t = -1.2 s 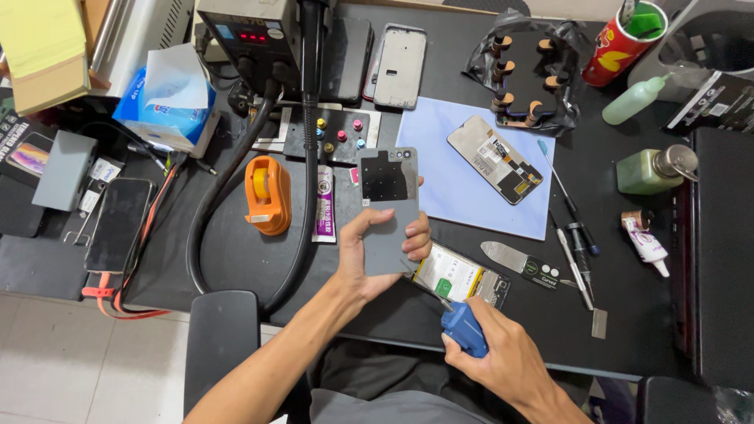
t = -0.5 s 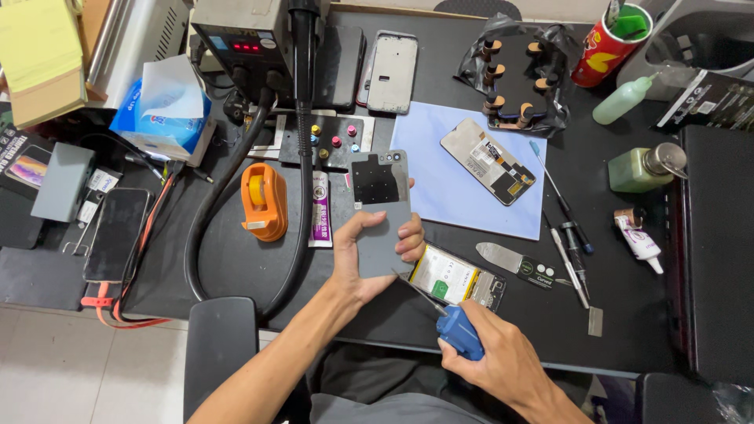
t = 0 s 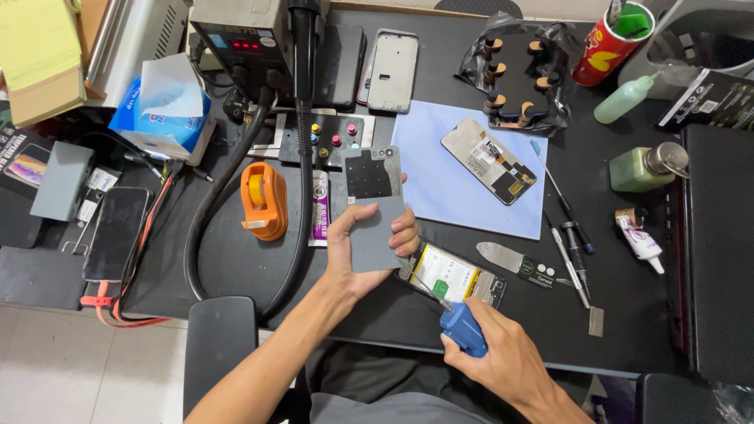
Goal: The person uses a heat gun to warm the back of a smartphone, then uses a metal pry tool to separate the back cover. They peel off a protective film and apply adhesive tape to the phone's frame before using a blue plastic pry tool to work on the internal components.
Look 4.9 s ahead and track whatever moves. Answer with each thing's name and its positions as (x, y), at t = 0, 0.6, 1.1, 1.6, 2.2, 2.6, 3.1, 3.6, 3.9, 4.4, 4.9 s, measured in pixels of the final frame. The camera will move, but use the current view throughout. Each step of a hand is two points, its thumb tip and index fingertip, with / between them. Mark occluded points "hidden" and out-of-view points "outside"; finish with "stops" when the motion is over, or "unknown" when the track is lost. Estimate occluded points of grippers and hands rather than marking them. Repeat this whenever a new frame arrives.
gray phone back cover: (376, 208) (372, 211) (368, 209) (365, 207) (367, 207) (367, 207) (370, 209) (371, 212) (370, 212) (387, 216) (420, 238)
blue electric glue remover tool: (463, 327) (462, 329) (465, 328) (463, 327) (464, 327) (464, 327) (465, 326) (464, 326) (464, 326) (513, 304) (628, 263)
left hand: (371, 206)/(407, 179) (366, 207)/(401, 179) (363, 205)/(397, 176) (359, 204)/(392, 173) (361, 204)/(396, 176) (362, 205)/(397, 175) (365, 205)/(399, 174) (365, 202)/(399, 177) (363, 204)/(398, 178) (385, 208)/(418, 208) (433, 259)/(448, 249)
right hand: (446, 340)/(461, 307) (446, 342)/(462, 309) (446, 340)/(463, 311) (446, 339)/(462, 310) (447, 341)/(462, 308) (446, 341)/(462, 307) (446, 339)/(462, 309) (447, 340)/(463, 310) (446, 340)/(463, 311) (490, 313)/(511, 283) (591, 254)/(635, 231)

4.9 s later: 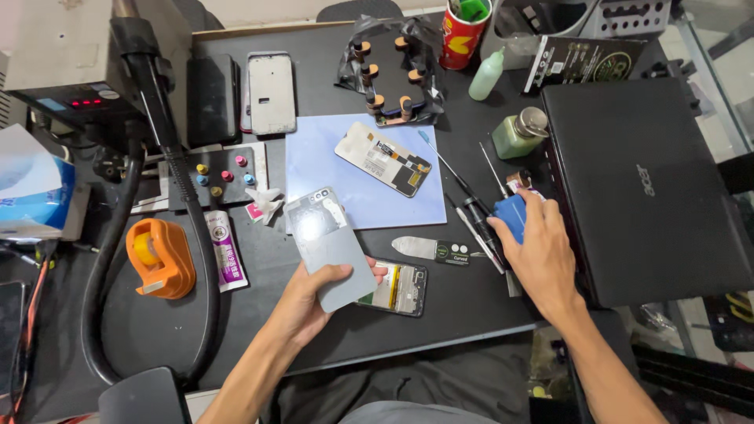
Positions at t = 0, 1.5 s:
right hand: (493, 220)/(523, 189) (427, 281)/(427, 267)

